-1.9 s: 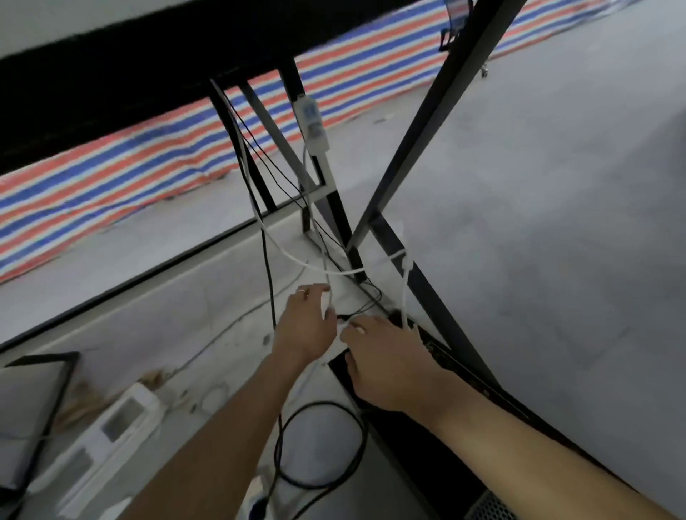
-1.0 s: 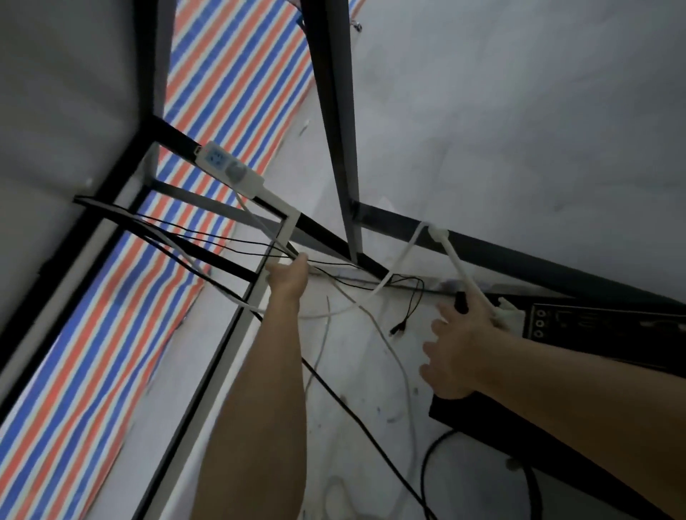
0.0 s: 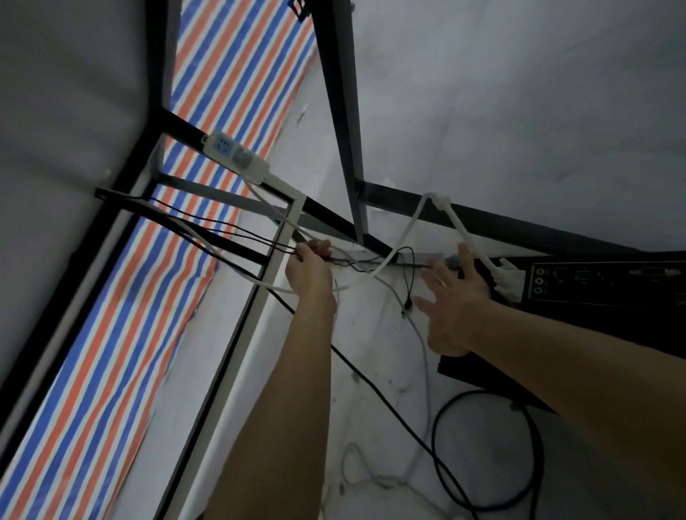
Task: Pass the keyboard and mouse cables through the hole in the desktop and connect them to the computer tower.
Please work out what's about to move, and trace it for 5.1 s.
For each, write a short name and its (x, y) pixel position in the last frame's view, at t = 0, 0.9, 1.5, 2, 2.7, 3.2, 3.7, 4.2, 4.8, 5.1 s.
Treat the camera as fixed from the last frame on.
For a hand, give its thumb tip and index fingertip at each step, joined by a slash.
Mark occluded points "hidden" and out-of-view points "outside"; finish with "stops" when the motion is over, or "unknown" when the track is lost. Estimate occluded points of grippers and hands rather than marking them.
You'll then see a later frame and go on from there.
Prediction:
thin black USB cable: (305, 251) hidden hidden hidden hidden hidden (652, 150) (640, 117) (630, 127) (657, 100)
thin black USB cable: (300, 255) outside outside hidden outside (589, 140) (621, 167) (597, 192) (603, 270) (629, 249)
left hand: (298, 248)/(321, 248) (479, 230)/(511, 228) (551, 248)/(564, 284) (341, 143)/(390, 128) outside (598, 188)/(634, 167) outside (685, 285)/(669, 263) outside outside
right hand: (433, 324)/(417, 289) (541, 88)/(568, 148) (632, 21)/(656, 68) (632, 215)/(600, 325) outside (673, 243)/(661, 241) outside outside outside outside

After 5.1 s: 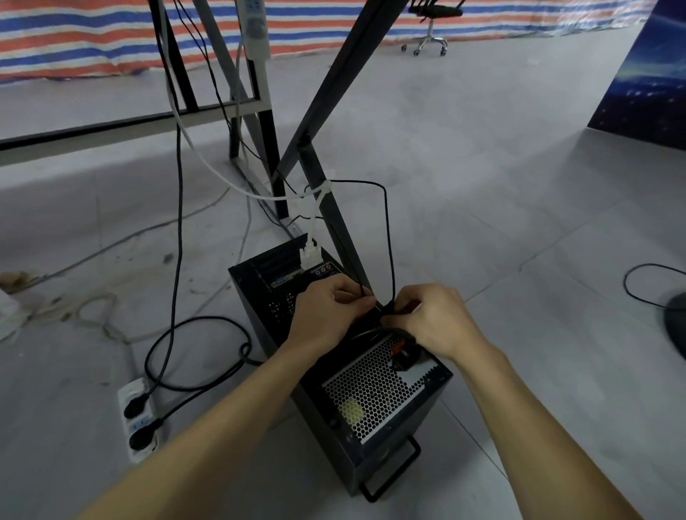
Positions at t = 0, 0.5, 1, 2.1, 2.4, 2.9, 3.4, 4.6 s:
thin black USB cable: (385, 191) (382, 189) (375, 190) (379, 219) (369, 239) (359, 218) (363, 235) (327, 231)
thin black USB cable: (343, 244) (332, 239) (319, 227) (316, 227) (314, 230) stops
left hand: (374, 298)/(369, 297) (359, 294)/(356, 292) (329, 282)/(329, 275) (336, 288)/(330, 267) (327, 278)/(322, 261) (324, 276)/(320, 262) (326, 273)/(322, 261) (332, 275)/(329, 261)
right hand: (382, 318)/(393, 318) (383, 298)/(384, 301) (383, 297)/(385, 300) (374, 266)/(379, 270) (354, 263)/(363, 276) (348, 269)/(364, 276) (355, 264)/(360, 273) (349, 273)/(347, 269)

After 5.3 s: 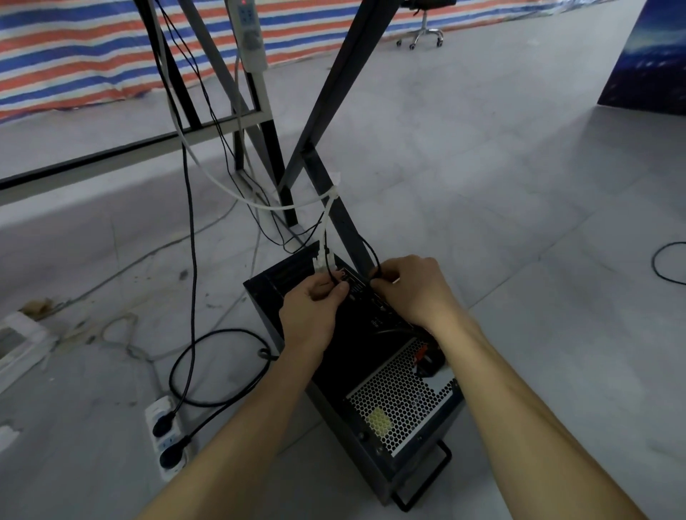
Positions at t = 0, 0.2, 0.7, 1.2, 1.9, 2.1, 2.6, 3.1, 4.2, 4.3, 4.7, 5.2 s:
thin black USB cable: (364, 241) (341, 242) (356, 213) (335, 228) (333, 234) (330, 239) (334, 236) (344, 239) (355, 217) (357, 217) (355, 219) (375, 244)
left hand: (346, 282)/(340, 270) (343, 283)/(336, 271) (331, 280)/(324, 270) (327, 277)/(321, 269) (330, 278)/(322, 270) (331, 278)/(324, 272) (330, 278)/(324, 271) (326, 278)/(321, 271) (330, 277)/(326, 267) (331, 277)/(325, 268) (334, 281)/(329, 274) (337, 254)/(339, 258)
right hand: (375, 277)/(371, 279) (368, 280)/(365, 277) (368, 268)/(364, 266) (360, 270)/(357, 270) (356, 270)/(355, 273) (350, 271)/(357, 280) (355, 266)/(358, 275) (354, 231)/(365, 241) (349, 265)/(368, 266) (349, 267)/(371, 271) (344, 269)/(364, 271) (408, 244)/(400, 243)

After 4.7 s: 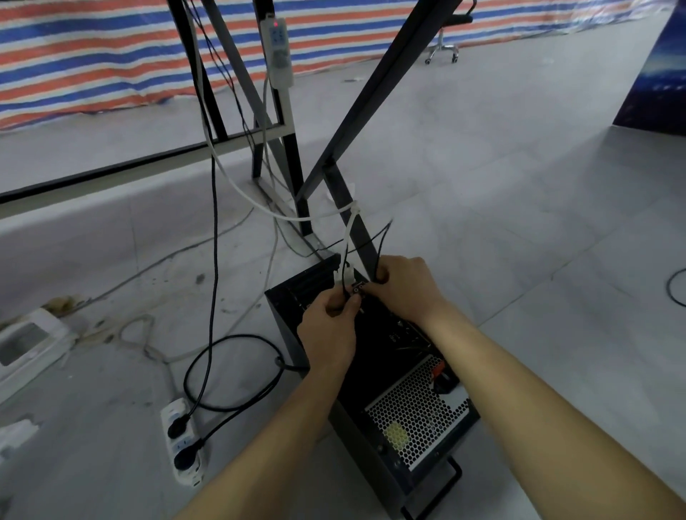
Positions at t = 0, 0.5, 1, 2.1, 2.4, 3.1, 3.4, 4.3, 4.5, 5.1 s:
thin black USB cable: (377, 235) (399, 262) (390, 245) (384, 222) (368, 225) (363, 244) (356, 249) (353, 254) (354, 256) (362, 251)
thin black USB cable: (345, 249) (348, 250) (341, 252) (338, 247) (338, 251) (342, 255) (343, 262) (343, 264) (344, 264) (356, 270)
left hand: (355, 294)/(350, 287) (360, 269)/(361, 273) (338, 231)/(346, 236) (349, 276)/(342, 272) (350, 278)/(342, 275) (358, 279)/(351, 276) (357, 297)/(348, 293) (361, 292)/(353, 288) (364, 295)/(355, 289) (386, 302)/(375, 302)
right hand: (364, 283)/(384, 285) (429, 262)/(422, 261) (421, 252)/(408, 245) (394, 270)/(383, 270) (390, 279)/(379, 280) (385, 292)/(374, 292) (384, 292)/(376, 294) (388, 299)/(379, 290) (388, 301)/(378, 291) (409, 303)/(394, 305)

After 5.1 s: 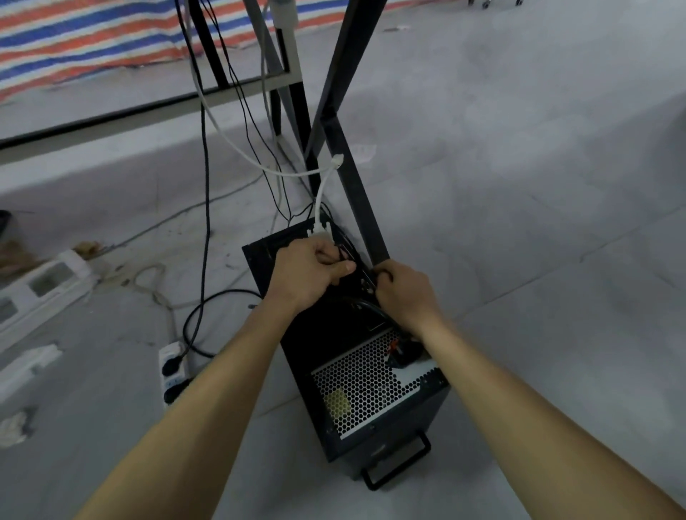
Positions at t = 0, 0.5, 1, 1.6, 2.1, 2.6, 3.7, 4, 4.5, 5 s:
black computer tower: (354, 345) (354, 345) (354, 345) (344, 328) (348, 329) (295, 244) (306, 246) (309, 250) (316, 255) (318, 228)
thin black USB cable: (327, 231) (323, 222) outside stops
left hand: (355, 267)/(341, 266) (365, 271)/(349, 259) (312, 274)/(310, 253) (386, 430)/(377, 373) (329, 299)/(324, 254) (276, 294)/(260, 246) (273, 239)/(267, 234) (271, 240)/(269, 233) (311, 270)/(271, 224) (314, 234)/(316, 178)
right hand: (385, 271)/(372, 272) (386, 271)/(372, 271) (420, 287)/(413, 288) (406, 518)/(382, 469) (385, 449)/(390, 436) (297, 340)/(316, 332) (276, 239)/(288, 230) (294, 242)/(296, 230) (356, 253)/(378, 233) (354, 247)/(377, 220)

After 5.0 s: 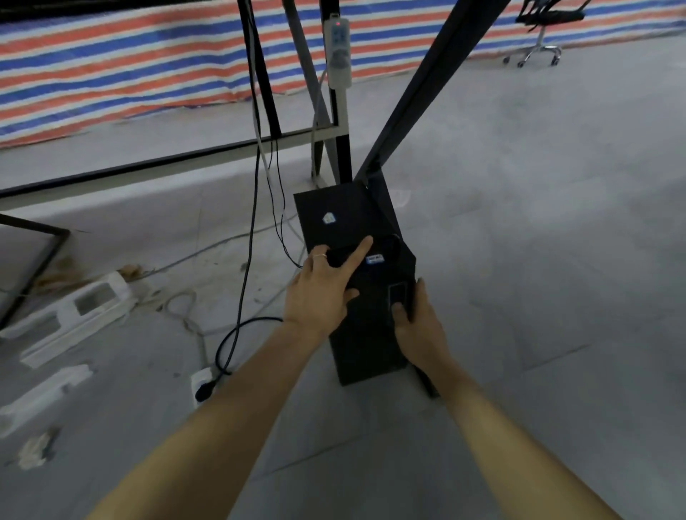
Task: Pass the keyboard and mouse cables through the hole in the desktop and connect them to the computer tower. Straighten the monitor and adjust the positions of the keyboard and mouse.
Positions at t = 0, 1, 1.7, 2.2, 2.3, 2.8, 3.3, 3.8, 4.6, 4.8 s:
black computer tower: (359, 279) (345, 229) (339, 275) (339, 275) hidden hidden hidden hidden hidden hidden
left hand: (356, 286)/(364, 234) (335, 292)/(346, 234) unknown
right hand: (394, 301)/(418, 275) (398, 335)/(392, 300) unknown

